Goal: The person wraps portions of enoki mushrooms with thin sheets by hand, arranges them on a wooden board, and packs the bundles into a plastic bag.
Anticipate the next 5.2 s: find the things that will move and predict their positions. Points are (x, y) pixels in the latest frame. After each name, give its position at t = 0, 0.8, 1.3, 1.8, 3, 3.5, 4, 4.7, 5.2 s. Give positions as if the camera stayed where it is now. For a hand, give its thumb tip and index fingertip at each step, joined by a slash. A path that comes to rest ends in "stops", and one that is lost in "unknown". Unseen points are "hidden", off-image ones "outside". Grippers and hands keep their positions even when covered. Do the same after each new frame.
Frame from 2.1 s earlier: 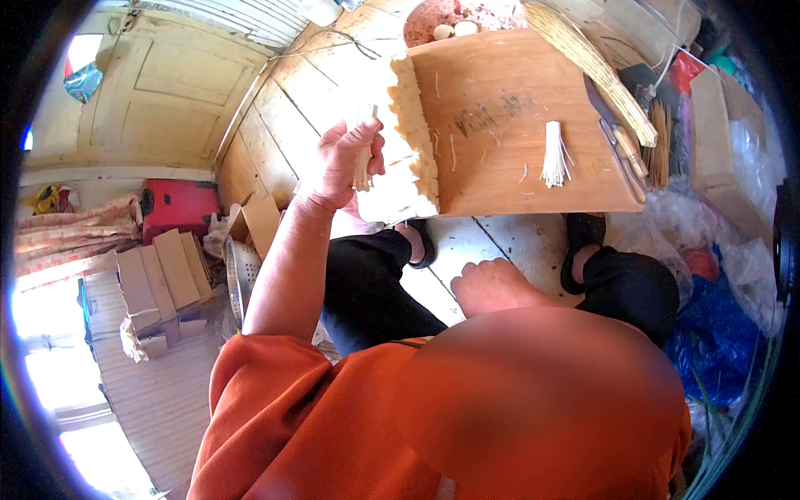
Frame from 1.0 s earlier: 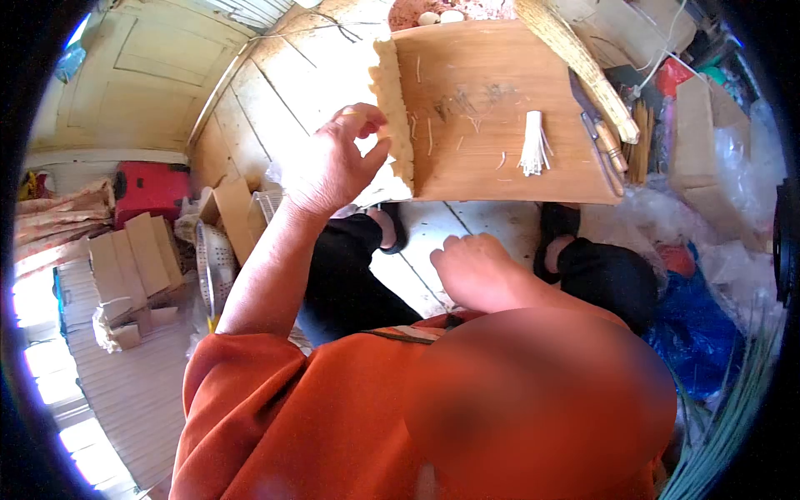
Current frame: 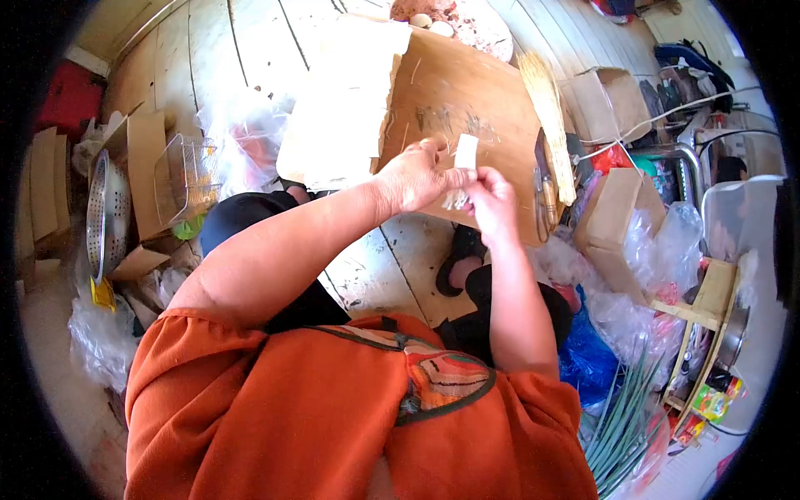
wrapped enoki bundle: (464, 166) (465, 201) (461, 205) (515, 183) (510, 148) stops
straw hand brush: (550, 122) (550, 122) (550, 122) (550, 122) (547, 107) (537, 112) (508, 104) (482, 109) (495, 70)
left hand: (469, 177)/(441, 155) (479, 222)/(468, 231) (474, 223)/(464, 233) (459, 232)/(444, 202) (422, 257)/(424, 252) (433, 255)/(431, 251) (433, 262)/(435, 255) stops
right hand: (462, 177)/(463, 177) (469, 194)/(465, 188) (465, 199)/(461, 199) (532, 164)/(529, 163) (546, 136)/(564, 124) (561, 165)/(566, 137) (536, 167)/(537, 130) (516, 152)/(514, 118) (519, 115)/(521, 85)

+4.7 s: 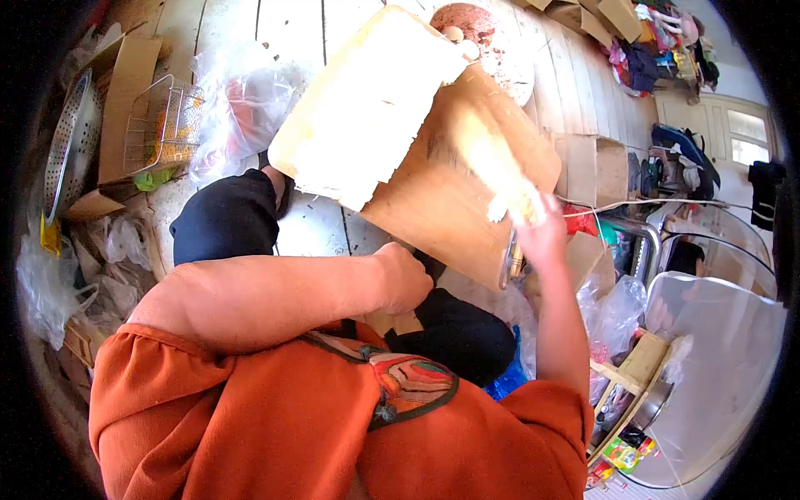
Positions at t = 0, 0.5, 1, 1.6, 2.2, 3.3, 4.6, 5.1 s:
straw hand brush: (492, 156) (519, 120) (518, 145) (495, 121) (522, 165) (538, 165) (551, 234) (551, 234)
left hand: (402, 298)/(407, 289) (407, 300)/(410, 287) (408, 307)/(411, 296) (415, 313)/(411, 296) (423, 310)/(415, 301) (418, 305)/(418, 294) (334, 224)/(327, 214) (326, 276)/(308, 267)
right hand: (514, 214)/(525, 183) (528, 179)/(540, 151) (544, 194)/(549, 165) (513, 169)/(520, 137) (537, 208)/(547, 180) (528, 203)/(542, 187) (363, 351)/(361, 341) (431, 406)/(433, 399)

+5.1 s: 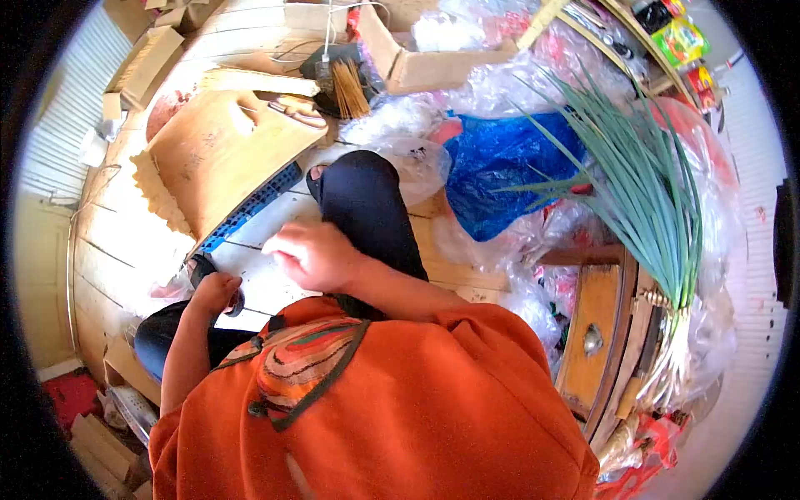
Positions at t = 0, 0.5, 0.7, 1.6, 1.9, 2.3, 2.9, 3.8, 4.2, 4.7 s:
clear plastic bag with black print: (410, 165) (410, 165) (384, 145) (321, 118) (146, 139) (113, 203) (152, 151) (137, 124) (141, 131) (132, 160)
left hand: (238, 286)/(232, 295) (251, 294)/(253, 288) (261, 300)/(262, 291) (249, 236)/(244, 223) (272, 182)/(218, 120) (161, 207)/(163, 202) (145, 198)/(152, 194) (127, 167)/(136, 159) (131, 169)/(140, 166) (163, 177)/(164, 179)
right hand: (281, 259)/(273, 254) (423, 180)/(427, 166) (411, 164)/(421, 137) (421, 114)/(425, 105) (301, 77)/(302, 56) (235, 96)/(228, 49) (273, 133)/(278, 126) (237, 126)/(248, 115) (234, 100)/(245, 88) (228, 116)/(232, 104)

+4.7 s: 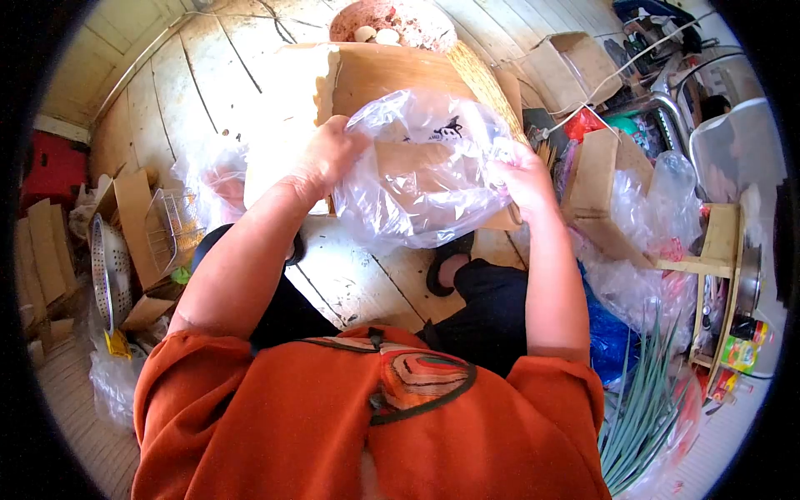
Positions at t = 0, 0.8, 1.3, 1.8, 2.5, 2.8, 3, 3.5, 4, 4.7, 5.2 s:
clear plastic bag with black print: (425, 169) (424, 180) (423, 162) (418, 155) (413, 170) (421, 170) (414, 174) (416, 176) stops
bunch of wrapped enoki bundles: hidden hidden hidden hidden hidden hidden hidden (289, 166) (291, 166) (293, 161) (268, 140)
left hand: (367, 138)/(359, 130) (438, 204)/(456, 194) (405, 159)/(422, 124) (412, 175)/(429, 136) (414, 200)/(411, 189) (381, 181)/(387, 162) (293, 188)/(288, 115) (299, 183)/(294, 124) (299, 183)/(291, 136) (300, 189)/(288, 135) (287, 164)/(267, 126)
right hand: (489, 160)/(492, 142) (511, 159)/(508, 159) (506, 168)/(506, 170) (492, 166)/(505, 151) (478, 142)/(502, 121) (511, 160)/(537, 128) (504, 180)/(530, 149) (482, 187)/(504, 154) (471, 187)/(489, 150) (471, 189)/(489, 155) (463, 186)/(480, 152)

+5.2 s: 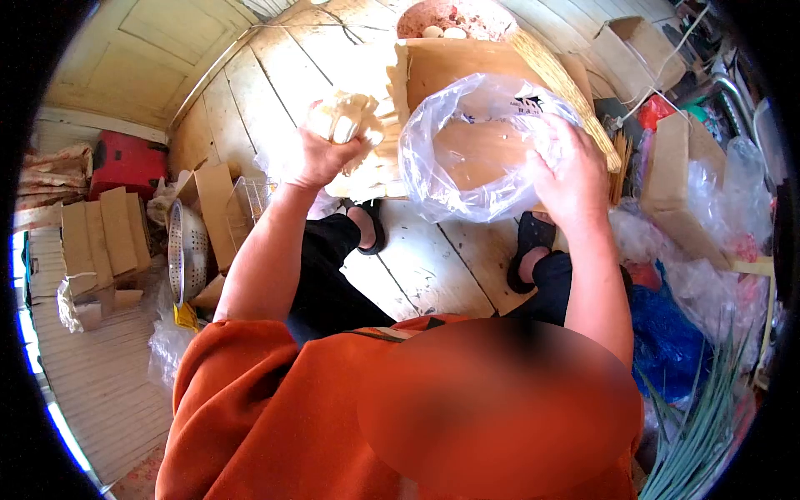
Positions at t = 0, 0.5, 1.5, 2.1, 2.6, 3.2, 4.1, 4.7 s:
clear plastic bag with black print: (484, 147) (504, 128) (510, 168) (500, 158) (496, 161) stops
bunch of wrapped enoki bundles: (342, 120) (398, 144) (483, 116) (504, 152) (517, 177) (514, 167) (503, 169) (503, 169)
left hand: (362, 141)/(341, 108) (414, 158)/(405, 121) (490, 157)/(485, 107) (497, 167)/(493, 140) (515, 194)/(514, 154) (506, 179)/(510, 148) (402, 117)/(403, 76) (378, 123)/(365, 78)
right hand: (531, 154)/(545, 120) (425, 159)/(432, 137) (536, 190)/(536, 151) (560, 202)/(556, 201) (548, 199)/(547, 200) (549, 182)/(549, 179) (545, 178)/(545, 179) (544, 177)/(545, 179)

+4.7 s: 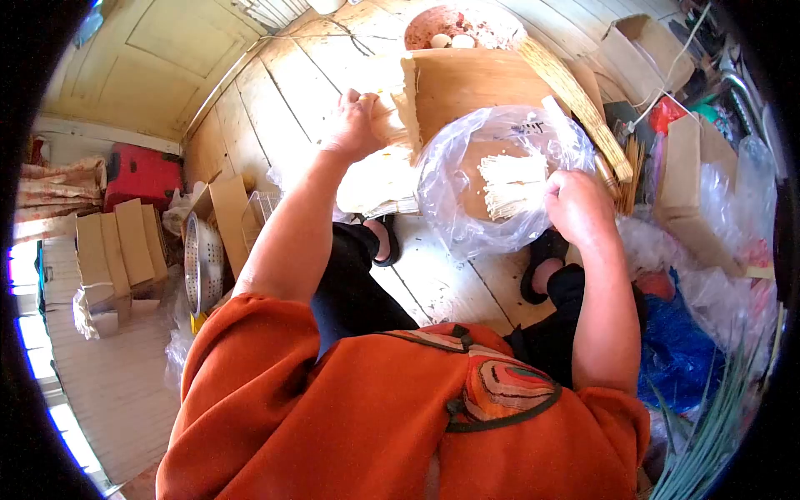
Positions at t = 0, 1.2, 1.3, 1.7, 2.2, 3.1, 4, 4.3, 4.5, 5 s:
clear plastic bag with black print: (500, 179) (499, 180) (498, 181) (499, 181) (500, 182) (502, 182) (512, 156) (510, 159) (507, 155) (504, 152)
bunch of wrapped enoki bundles: (382, 122) (371, 142) (372, 147) (385, 175) (390, 174) (383, 147) (525, 145) (525, 154) (522, 151) (527, 146)
left hand: (388, 139)/(372, 94) (372, 166)/(364, 127) (372, 172)/(365, 131) (389, 204)/(390, 153) (385, 194)/(391, 147) (402, 182)/(394, 119) (514, 159)/(522, 122) (515, 164)/(531, 138) (512, 158)/(525, 135) (518, 157)/(522, 122)
right hand: (554, 193)/(554, 195) (546, 196)/(548, 197) (545, 196)/(548, 197) (550, 198)/(550, 197) (544, 199)/(546, 198) (561, 172)/(564, 158) (569, 108)/(567, 113) (581, 96)/(581, 100) (565, 94)/(566, 98) (554, 109)/(556, 112)

